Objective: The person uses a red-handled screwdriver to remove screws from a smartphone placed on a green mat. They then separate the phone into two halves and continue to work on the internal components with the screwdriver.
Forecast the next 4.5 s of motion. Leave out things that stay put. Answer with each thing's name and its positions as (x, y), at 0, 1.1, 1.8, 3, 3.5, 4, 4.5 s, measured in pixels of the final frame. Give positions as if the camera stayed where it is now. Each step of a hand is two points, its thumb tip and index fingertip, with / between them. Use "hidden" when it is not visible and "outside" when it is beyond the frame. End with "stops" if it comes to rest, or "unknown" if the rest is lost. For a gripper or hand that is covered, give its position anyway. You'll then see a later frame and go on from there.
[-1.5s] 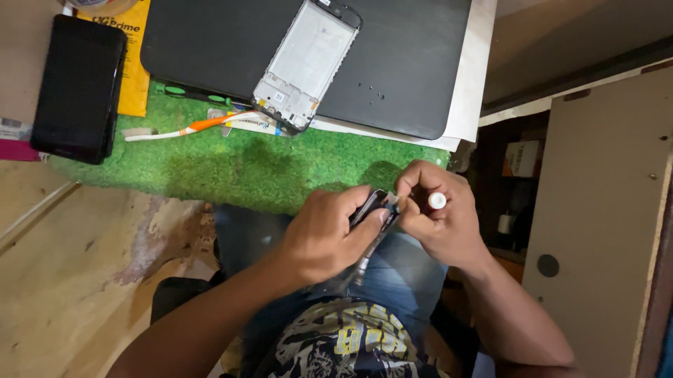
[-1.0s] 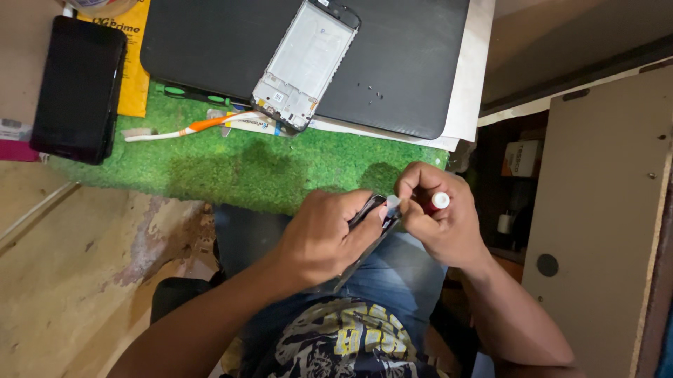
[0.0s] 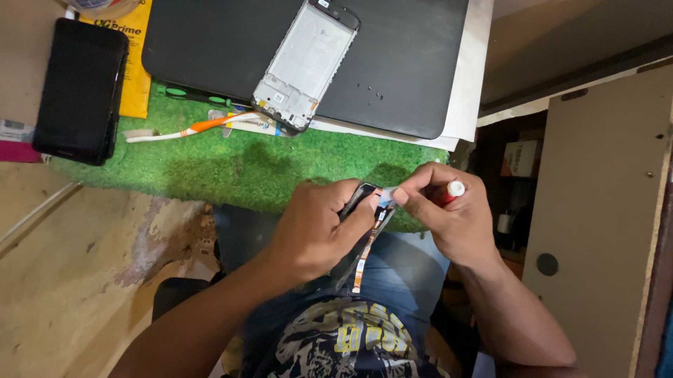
phone display panel with orange flex cable: (364, 233) (348, 227) (347, 227) (358, 225) (366, 248) (370, 252) (373, 255)
red-handled screwdriver: (449, 193) (484, 192) (437, 167) (459, 196) (446, 206) (443, 232) (442, 230)
strip of translucent tape: (387, 196) (412, 188) (425, 119) stops
left hand: (377, 201)/(365, 219) (353, 184)/(363, 199) (355, 186)/(352, 206) (358, 187)/(373, 186) (364, 215)/(368, 219) (370, 221)/(378, 219) (370, 218)/(374, 226)
right hand: (400, 195)/(404, 199) (437, 188)/(438, 188) (428, 129)/(429, 122) (409, 197)/(404, 177) (396, 210)/(391, 201) (385, 209)/(394, 192) (380, 213)/(391, 199)

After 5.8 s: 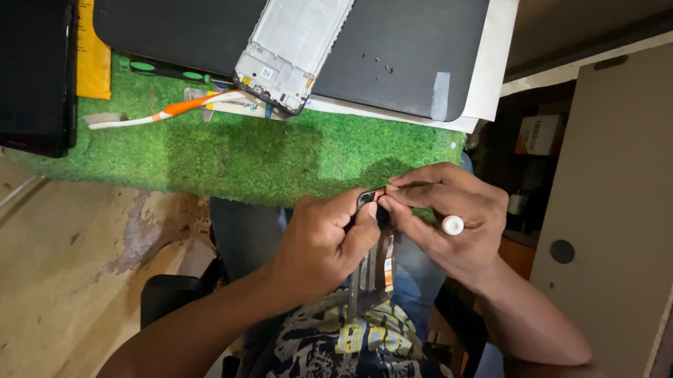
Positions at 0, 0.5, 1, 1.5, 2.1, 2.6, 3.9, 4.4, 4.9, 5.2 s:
phone display panel with orange flex cable: (374, 252) (375, 254) (375, 256) (375, 253) (375, 254) (375, 253) (378, 240) (377, 227) (381, 241) (380, 235)
red-handled screwdriver: (451, 225) (453, 223) (450, 223) (442, 229) (445, 226) (447, 224) (435, 237) (416, 245) (438, 227) (435, 242)
left hand: (375, 209)/(372, 213) (371, 209)/(366, 220) (372, 209)/(367, 221) (371, 208)/(366, 220) (372, 205)/(369, 216) (370, 207)/(365, 218) (372, 206)/(378, 209) (383, 220)/(393, 191) (375, 221)/(392, 194) (375, 219)/(392, 190)
right hand: (390, 203)/(395, 194) (387, 203)/(394, 192) (387, 199)/(395, 191) (384, 201)/(391, 193) (385, 201)/(392, 189) (385, 200)/(390, 188) (380, 202)/(388, 186) (377, 210)/(393, 196) (394, 194)/(404, 188) (388, 198)/(395, 192)

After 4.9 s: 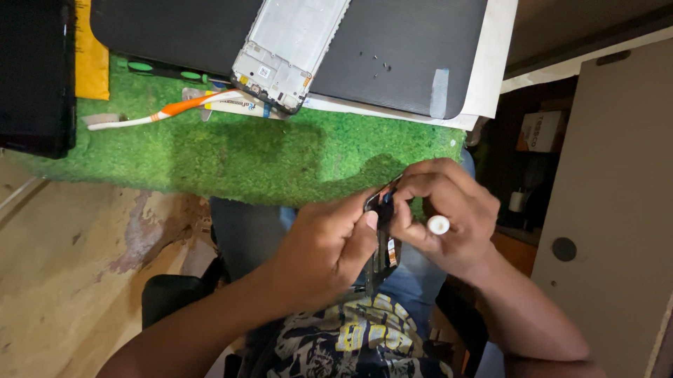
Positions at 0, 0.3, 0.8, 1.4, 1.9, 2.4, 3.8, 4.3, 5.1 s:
phone display panel with orange flex cable: (381, 239) (380, 233) (381, 227) (381, 238) (384, 234) (381, 240) (372, 209) (378, 210) (381, 214)
red-handled screwdriver: (437, 225) (434, 240) (413, 237) (448, 233) (419, 246) (457, 216) (392, 203) (389, 205) (386, 208)
left hand: (375, 220)/(391, 192) (374, 218)/(391, 189) (377, 229)/(385, 192) (372, 220)/(390, 193) (376, 224)/(393, 185) (370, 221)/(386, 202) (347, 178)/(370, 139) (352, 192)/(378, 153) (362, 202)/(388, 157)
right hand: (394, 193)/(403, 186) (387, 196)/(394, 190) (386, 207)/(397, 198) (390, 203)/(398, 189) (386, 201)/(396, 196) (402, 196)/(410, 197) (394, 217)/(381, 193) (379, 218)/(380, 196) (385, 209)/(386, 193)

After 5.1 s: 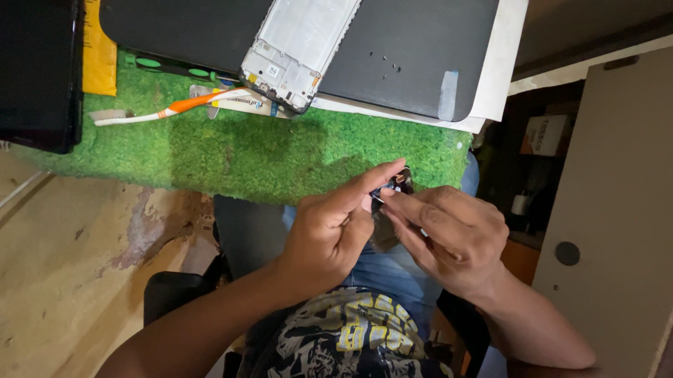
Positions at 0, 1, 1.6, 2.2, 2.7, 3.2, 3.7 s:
phone display panel with orange flex cable: (386, 215) (393, 218) (391, 221) (391, 227) (389, 233) (363, 203) (355, 196)
red-handled screwdriver: (391, 210) hidden hidden hidden hidden hidden (427, 145)
left hand: (368, 203)/(394, 158) (367, 213)/(389, 155) (380, 215)/(386, 148) (375, 231)/(394, 155) (361, 205)/(394, 171) (346, 162)/(357, 133) (344, 160)/(342, 127)
right hand: (390, 210)/(392, 194) (401, 201)/(407, 175) (386, 203)/(392, 197) (396, 202)/(408, 198) (463, 175)/(438, 133) (410, 158)/(391, 129) (340, 254)/(362, 182)

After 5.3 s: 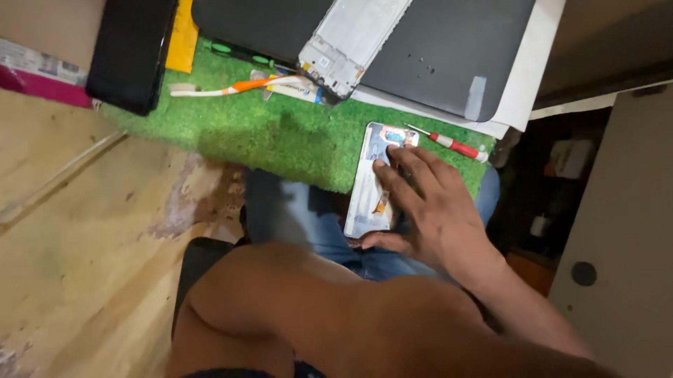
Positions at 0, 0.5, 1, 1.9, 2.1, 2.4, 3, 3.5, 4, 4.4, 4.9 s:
phone display panel with orange flex cable: (375, 182) (379, 182) (375, 182) (377, 179) (377, 180) (379, 179) (376, 177) (381, 179) (386, 183) (389, 189) (389, 192)
flat white metal pry tool: (293, 89) (293, 89) (293, 89) (293, 89) (312, 108) (309, 102) stops
small thin metal blade: (266, 94) (266, 94) (266, 94) (259, 101) (256, 103) hidden hidden hidden (422, 153) (424, 161) (423, 160)
right hand: (364, 244)/(380, 164) (365, 243)/(379, 161) (366, 245)/(383, 163) (375, 248)/(394, 154) (374, 249)/(397, 151) (375, 247)/(413, 141) (437, 156)/(437, 141) (440, 150)/(436, 141) (435, 158)/(434, 144) (440, 163)/(437, 152) (439, 164)/(436, 155)

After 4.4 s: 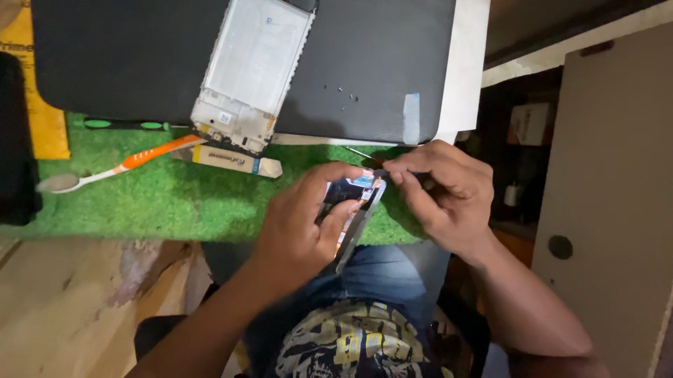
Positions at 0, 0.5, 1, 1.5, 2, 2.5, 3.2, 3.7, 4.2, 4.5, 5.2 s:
small thin metal blade: (382, 173) (380, 173) (376, 174) (378, 174) (382, 177) (376, 173) (376, 172) (392, 175) (416, 141) (377, 171) hidden
right hand: (398, 173)/(392, 163) (397, 175)/(392, 168) (395, 179)/(386, 169) (397, 174)/(389, 167) (398, 176)/(391, 170) (394, 177)/(388, 169) (394, 176)/(388, 170) (397, 172)/(392, 170) (432, 149)/(440, 140) (389, 179)/(393, 169) (374, 181)/(382, 168)

